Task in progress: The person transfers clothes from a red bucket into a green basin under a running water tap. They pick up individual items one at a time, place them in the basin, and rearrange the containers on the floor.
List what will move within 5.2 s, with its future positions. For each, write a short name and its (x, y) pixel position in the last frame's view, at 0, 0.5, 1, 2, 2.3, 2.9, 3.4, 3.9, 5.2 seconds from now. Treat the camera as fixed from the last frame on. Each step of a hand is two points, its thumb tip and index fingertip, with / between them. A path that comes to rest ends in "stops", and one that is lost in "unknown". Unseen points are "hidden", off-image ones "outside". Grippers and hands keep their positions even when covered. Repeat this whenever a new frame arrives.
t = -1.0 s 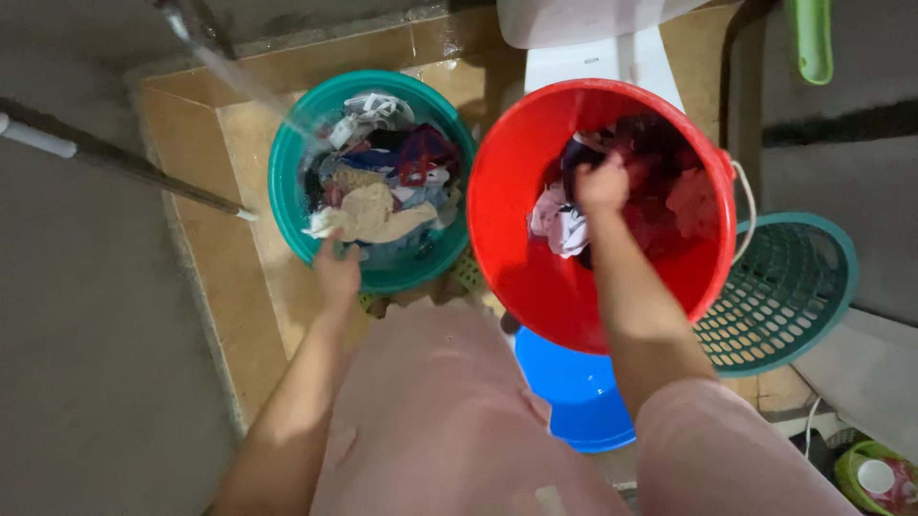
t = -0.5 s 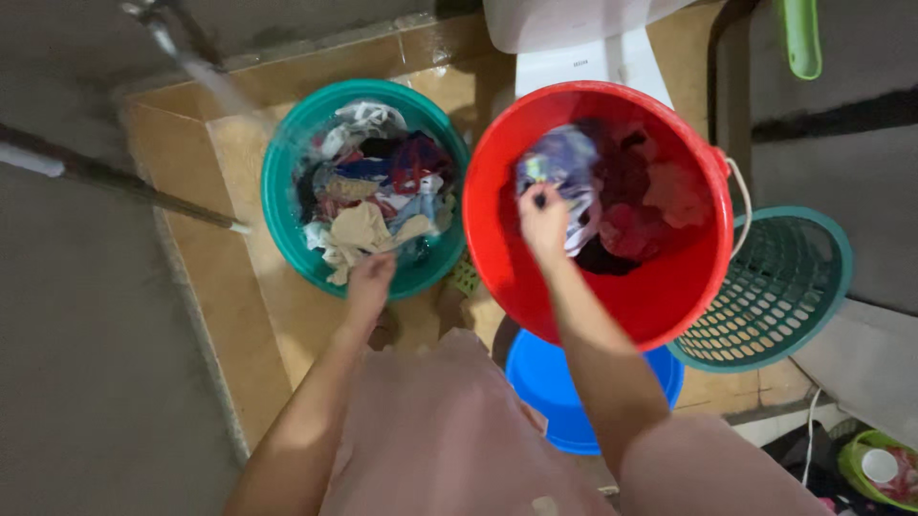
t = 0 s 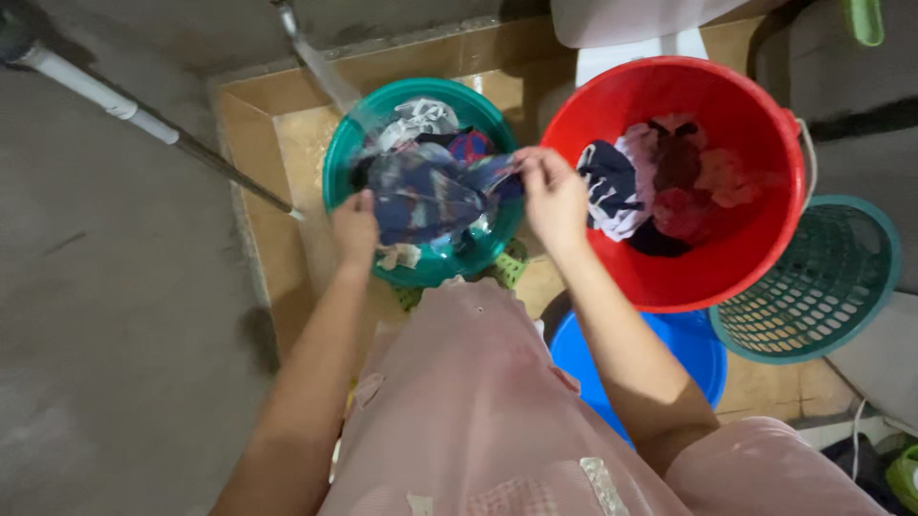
blue patterned garment: (427, 193) (387, 141) (408, 139) (426, 123) stops
navy garment with white trim: (608, 178) (608, 178) (596, 184) (457, 172) (457, 172) (457, 172) (457, 172) (457, 172) hidden
pink floral and black garment: (678, 215) (678, 215) (678, 215) (688, 250) (644, 224) (405, 154) (446, 166) (469, 166) (469, 166)
white and maroon shirt: (635, 179) (635, 179) (635, 179) (635, 179) (635, 179) (635, 179) (635, 179) (636, 171) (388, 168)
left hand: (367, 191)/(368, 195) (346, 146)/(354, 131) (381, 141)/(374, 124) (454, 250)/(462, 250) (459, 243)/(460, 249) (373, 152)/(381, 152) (414, 174)/(400, 169) (464, 237)/(463, 234) (238, 180)/(238, 164)
right hand: (527, 155)/(517, 155) (534, 164)/(551, 137) (599, 199)/(619, 196) (659, 235)/(677, 222) (628, 214)/(629, 225) (462, 118)/(457, 122) (553, 160)/(565, 148) (600, 198)/(614, 195) (286, 193)/(278, 166)

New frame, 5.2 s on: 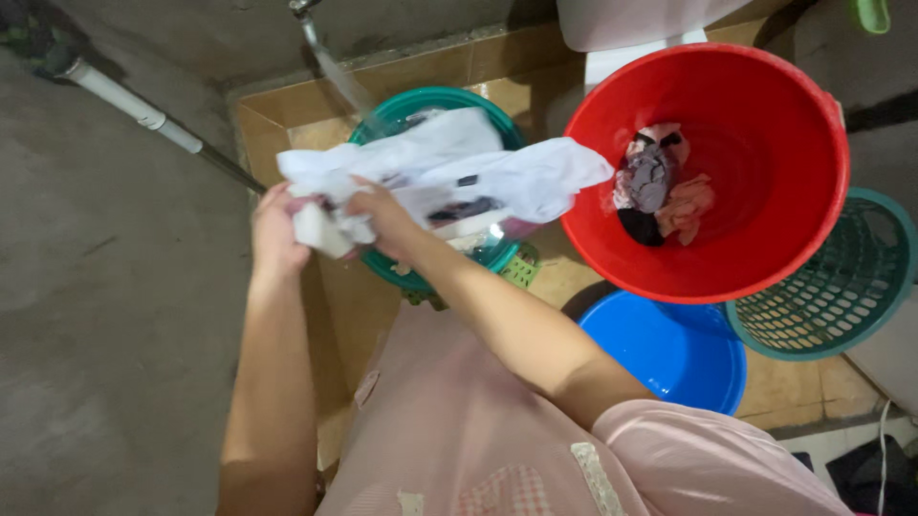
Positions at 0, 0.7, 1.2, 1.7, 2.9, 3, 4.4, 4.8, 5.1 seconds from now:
white and maroon shirt: (438, 179) (418, 165) (453, 173) stops
gray garment: (648, 178) (648, 178) (648, 178) (660, 171) (396, 80) (419, 82) (428, 113) stops
small black garment: (640, 226) (640, 226) (640, 220) (640, 217) (354, 144) (341, 127) (390, 171) stops
bunch of white and beige garments: (683, 204) (683, 204) (683, 204) (683, 204) (683, 204) (683, 204) (657, 190) (608, 193) (508, 197)
left hand: (294, 195)/(294, 179) (370, 173)/(379, 159) (498, 193)/(492, 184) (487, 245)/(487, 238) (331, 117)/(328, 108) (307, 103)/(304, 89) (581, 210)/(585, 201) (549, 191)/(547, 187) (469, 159)/(485, 155)
right hand: (349, 207)/(336, 180) (402, 191)/(405, 173) (605, 196)/(604, 199) (675, 187)/(668, 196) (411, 57)/(422, 61) (410, 38)/(423, 41) (630, 218)/(642, 199) (604, 185)/(608, 177) (520, 193)/(532, 179)

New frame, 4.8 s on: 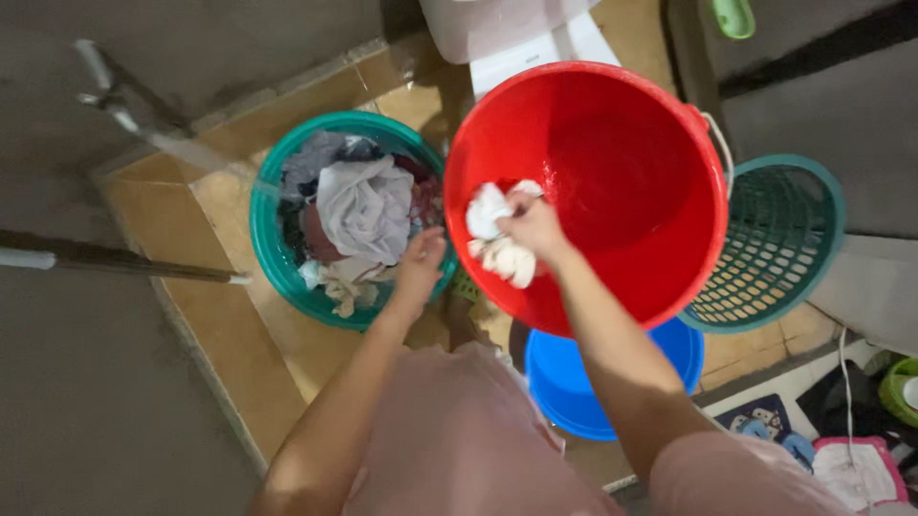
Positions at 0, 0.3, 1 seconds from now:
bunch of white and beige garments: (501, 234) (384, 275) (293, 247)
left hand: (441, 241)/(441, 232) (344, 229)/(362, 218) (186, 200)/(192, 196)
right hand: (498, 222)/(501, 212) (384, 282)/(393, 265) (345, 241)/(355, 245)

